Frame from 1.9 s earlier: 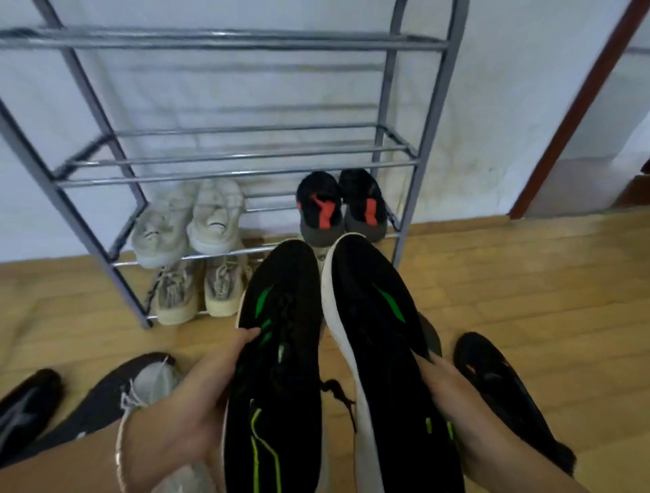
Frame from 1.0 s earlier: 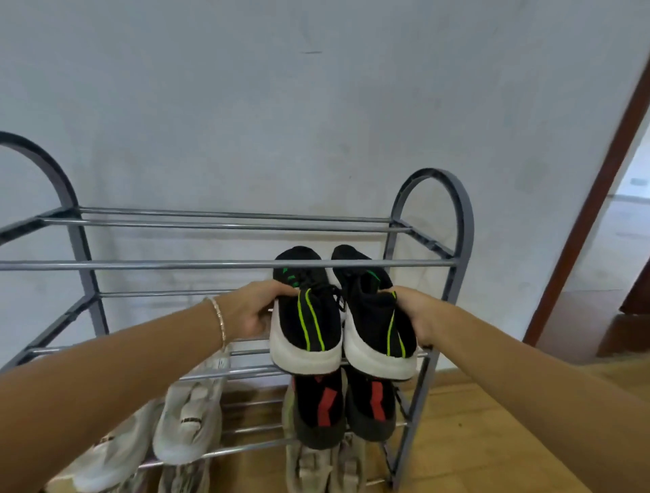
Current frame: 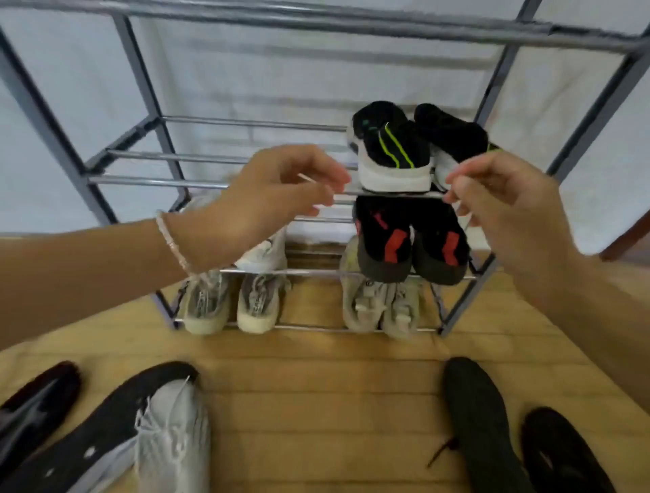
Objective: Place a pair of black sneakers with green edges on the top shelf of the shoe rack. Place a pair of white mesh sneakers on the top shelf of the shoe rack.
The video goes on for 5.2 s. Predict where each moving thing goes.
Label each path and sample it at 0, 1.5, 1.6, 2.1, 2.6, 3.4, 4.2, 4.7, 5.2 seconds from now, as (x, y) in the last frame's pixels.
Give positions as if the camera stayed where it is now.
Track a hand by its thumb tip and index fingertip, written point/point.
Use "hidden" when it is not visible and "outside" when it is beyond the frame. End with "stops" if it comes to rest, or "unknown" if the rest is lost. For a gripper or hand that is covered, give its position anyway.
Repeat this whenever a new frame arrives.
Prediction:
white mesh sneaker: (173, 439) outside outside outside outside outside outside stops
white mesh sneaker: (93, 435) (93, 435) (93, 435) (93, 435) (93, 435) (93, 435) (93, 435) (92, 452) (77, 484)
left hand: (333, 197)/(349, 182) outside outside outside outside outside outside/(138, 482) (104, 462)/(85, 403) (98, 475)/(128, 462)
right hand: (454, 177)/(447, 180) outside/(151, 489) (164, 477)/(158, 462) (109, 459)/(88, 411) (112, 480)/(114, 483) (98, 485)/outside (229, 450)/(232, 462) (138, 481)/(134, 485) (136, 441)/(154, 424)

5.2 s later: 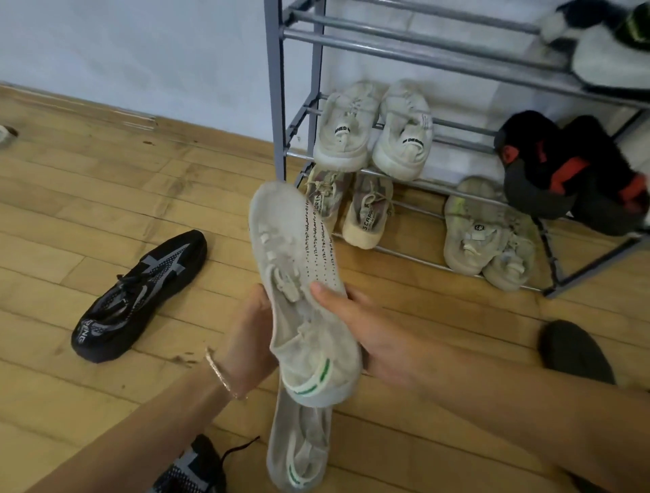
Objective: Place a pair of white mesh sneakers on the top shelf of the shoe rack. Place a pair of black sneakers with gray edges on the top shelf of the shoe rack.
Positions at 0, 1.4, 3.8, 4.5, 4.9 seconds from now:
white mesh sneaker: (300, 437) (318, 393) (368, 28) stops
white mesh sneaker: (303, 293) (385, 383) (447, 34) stops
black sneaker with gray stripes: (193, 471) (193, 471) (193, 471) outside outside
left hand: (294, 299)/(321, 296) (313, 404)/(306, 386) (316, 69)/(332, 47) (171, 441)/(196, 426) (174, 405)/(203, 386)
right hand: (305, 289)/(303, 287) (391, 389)/(400, 384) (555, 99)/(551, 101) outside/(214, 492) outside/(234, 475)

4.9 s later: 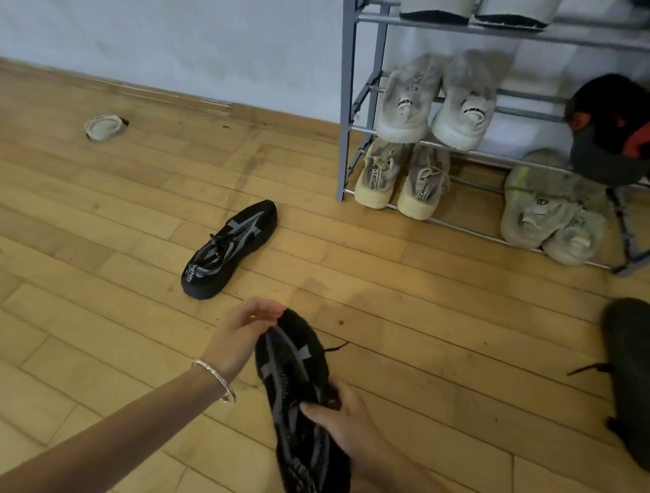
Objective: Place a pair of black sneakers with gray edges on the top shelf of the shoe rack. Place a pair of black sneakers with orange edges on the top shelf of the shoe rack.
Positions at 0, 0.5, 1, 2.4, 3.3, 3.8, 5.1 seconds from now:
black sneaker with gray stripes: (229, 249) (242, 244) (234, 249) outside hidden hidden hidden
black sneaker with gray stripes: (300, 401) (399, 321) (400, 310) outside hidden hidden hidden
black sneaker with orange marks: (629, 378) (629, 378) (629, 378) (629, 378) (629, 378) (640, 383) (642, 344)
left hand: (263, 325)/(286, 311) (250, 231)/(245, 209) (244, 244)/(229, 243) outside unknown
right hand: (295, 403)/(307, 384) (396, 329)/(402, 312) (396, 321)/(398, 305) outside unknown

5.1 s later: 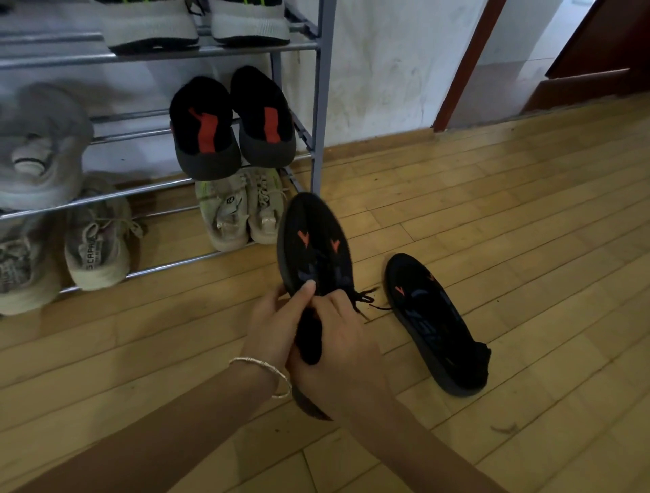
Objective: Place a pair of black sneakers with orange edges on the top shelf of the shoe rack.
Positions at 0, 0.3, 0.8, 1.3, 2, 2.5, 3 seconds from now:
black sneaker with orange marks: (316, 290) (313, 294) (337, 314) (447, 274) (478, 297) (358, 276) hidden
black sneaker with orange marks: (437, 323) (437, 323) (437, 323) (437, 323) (438, 295) (267, 278) hidden
left hand: (313, 280)/(314, 278) (300, 278)/(306, 275) (319, 286)/(328, 290) (380, 298)/(385, 297) (424, 302)/(416, 295) (254, 267)/(265, 258) unknown
right hand: (290, 340)/(297, 305) (294, 328)/(288, 303) (341, 310)/(336, 302) (458, 269)/(448, 269) (489, 287)/(476, 292) (356, 254)/(350, 254) unknown

